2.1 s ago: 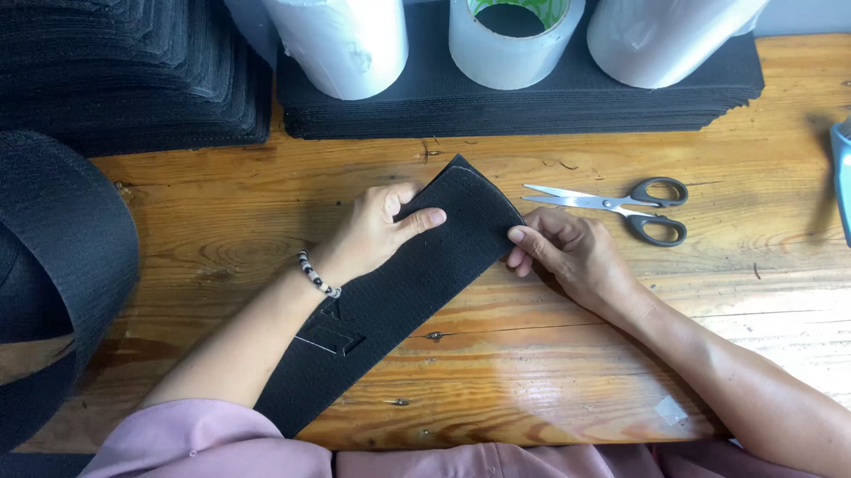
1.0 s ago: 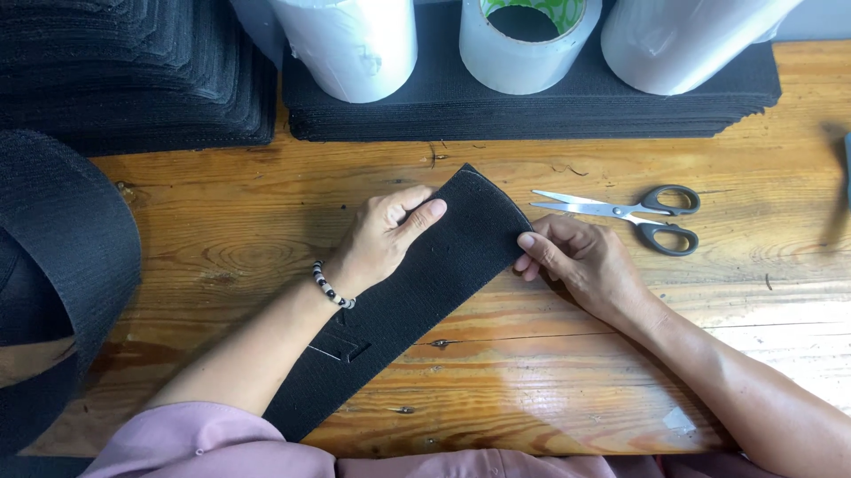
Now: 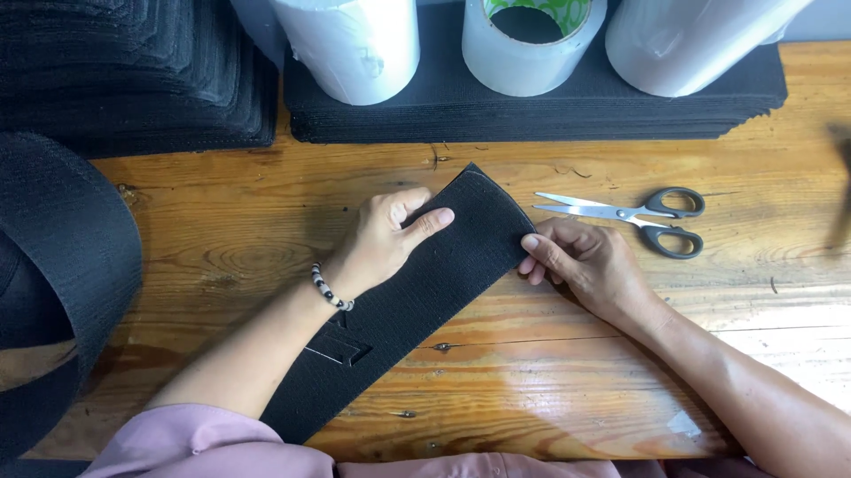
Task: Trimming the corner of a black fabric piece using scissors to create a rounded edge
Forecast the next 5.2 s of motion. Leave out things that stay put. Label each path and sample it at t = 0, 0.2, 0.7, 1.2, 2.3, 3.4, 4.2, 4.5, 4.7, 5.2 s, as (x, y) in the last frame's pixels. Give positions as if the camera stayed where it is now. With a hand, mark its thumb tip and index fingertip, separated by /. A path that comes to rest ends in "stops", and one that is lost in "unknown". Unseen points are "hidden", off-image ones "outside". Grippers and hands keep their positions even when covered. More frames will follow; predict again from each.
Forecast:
left hand: (446, 206)/(420, 235) (450, 203)/(421, 236) (445, 213)/(432, 215) (446, 214)/(431, 220) (444, 212)/(430, 220) (447, 213)/(434, 217) (434, 219)/(427, 224) (442, 219)/(442, 219) (440, 208)/(435, 226) (440, 211)/(430, 229)
right hand: (524, 240)/(520, 262) (523, 240)/(518, 264) (557, 231)/(529, 242) (528, 243)/(524, 249) (526, 250)/(524, 261) stops

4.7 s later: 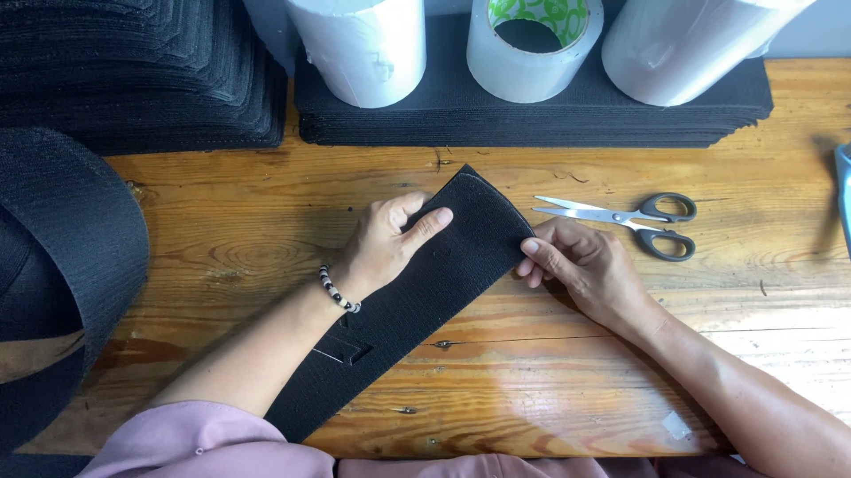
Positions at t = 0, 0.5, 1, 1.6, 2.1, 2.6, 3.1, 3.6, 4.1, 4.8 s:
left hand: (442, 207)/(437, 225) (442, 210)/(432, 229) (445, 211)/(429, 234) (447, 207)/(423, 236) (443, 209)/(425, 233) (450, 223)/(438, 225) (451, 223)/(421, 224) (447, 218)/(435, 213) (435, 212)/(440, 216) (448, 208)/(446, 213)
right hand: (526, 243)/(520, 260) (526, 244)/(518, 261) (523, 237)/(518, 257) (522, 242)/(516, 257) (520, 256)/(518, 271) (522, 249)/(519, 273) (562, 232)/(542, 239) (526, 251)/(518, 270) (514, 248)/(513, 273) (528, 240)/(521, 273)

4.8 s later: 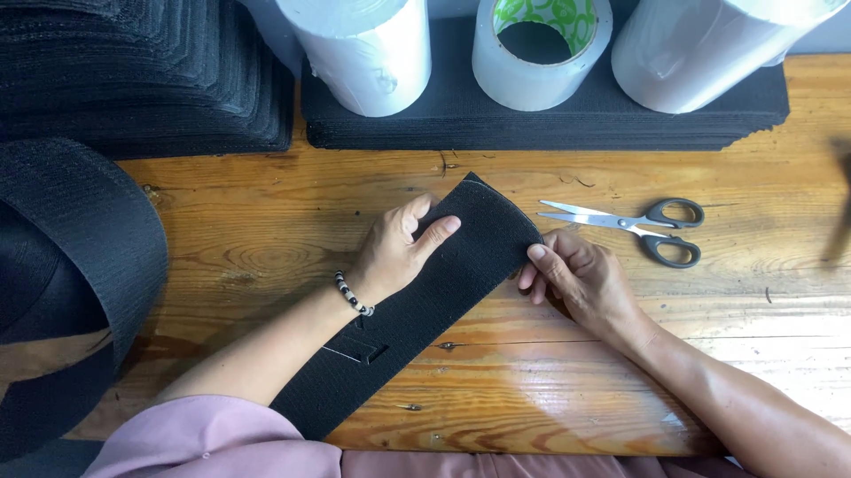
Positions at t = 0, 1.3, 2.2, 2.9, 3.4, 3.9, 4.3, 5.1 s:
left hand: (453, 217)/(451, 219) (454, 218)/(448, 213) (455, 219)/(454, 219) (451, 212)/(445, 217) (451, 212)/(444, 227) (458, 212)/(452, 223) (467, 196)/(471, 195) (468, 203)/(469, 213)
right hand: (532, 247)/(525, 279) (525, 251)/(520, 274) (533, 248)/(528, 271) (535, 246)/(526, 272) (534, 254)/(529, 255) (524, 228)/(522, 224) (518, 237)/(518, 233) (511, 242)/(513, 238)

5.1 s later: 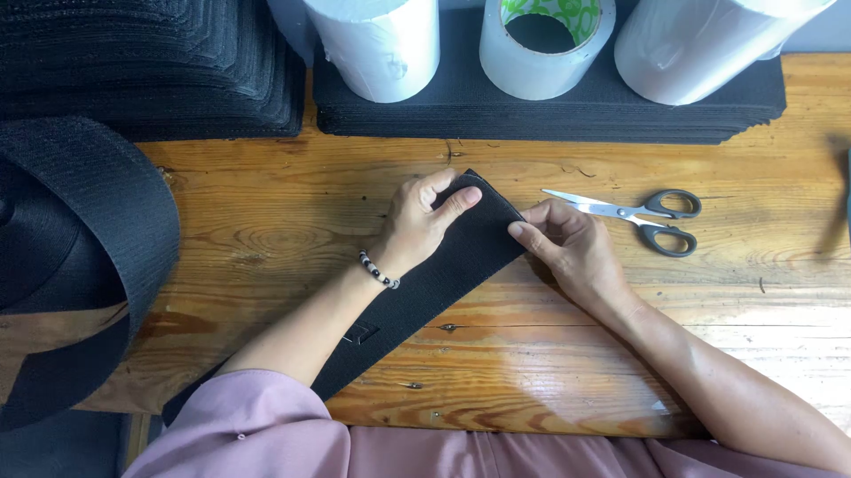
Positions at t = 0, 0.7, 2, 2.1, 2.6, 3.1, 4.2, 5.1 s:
black-handled scissors: (624, 212) (624, 212) (624, 212) (624, 212) (614, 203) stops
left hand: (470, 189)/(471, 199) (470, 195)/(474, 200) (456, 203)/(440, 208) (451, 210)/(440, 200) (451, 207)/(434, 209) (453, 207)/(441, 214) (444, 196)/(429, 203) (448, 199)/(435, 201)
right hand: (511, 228)/(513, 224) (515, 223)/(517, 225) (536, 222)/(526, 235) (560, 220)/(557, 228) (667, 244)/(675, 208) (524, 246)/(526, 252) (536, 221)/(521, 232) (513, 223)/(511, 244)

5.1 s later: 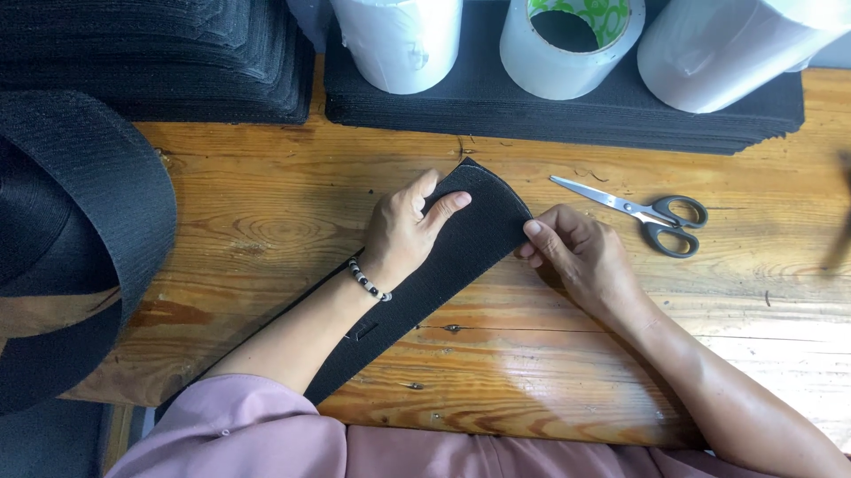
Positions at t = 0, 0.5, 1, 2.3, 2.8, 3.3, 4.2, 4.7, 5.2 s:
black-handled scissors: (629, 207) (629, 207) (629, 207) (627, 209) (595, 206) (563, 242) (556, 246) stops
right hand: (527, 224)/(523, 246) (528, 222)/(525, 245) (524, 225)/(521, 243) (675, 234)/(674, 212) (629, 244)/(631, 227) (580, 298)/(586, 275) (568, 313)/(587, 272) (564, 310)/(586, 273) (559, 313)/(593, 280)

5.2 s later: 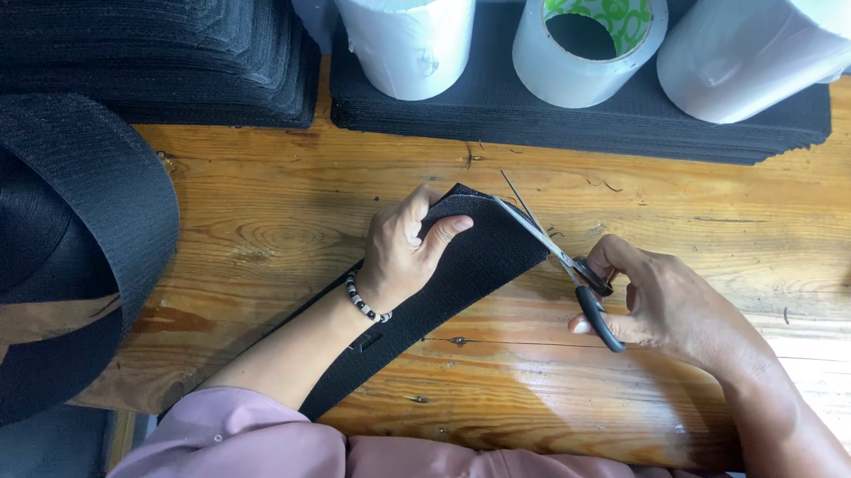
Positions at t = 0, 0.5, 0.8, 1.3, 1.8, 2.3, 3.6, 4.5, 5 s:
left hand: (464, 219)/(449, 209) (464, 218)/(449, 209) (464, 219)/(451, 212) (465, 220)/(450, 213) (467, 224)/(450, 217) (467, 226)/(448, 222) (473, 234)/(457, 223) stops
right hand: (570, 328)/(606, 294) (566, 325)/(601, 292) (569, 326)/(602, 290) (570, 323)/(610, 290) (563, 320)/(603, 286) (566, 316)/(607, 283) stops

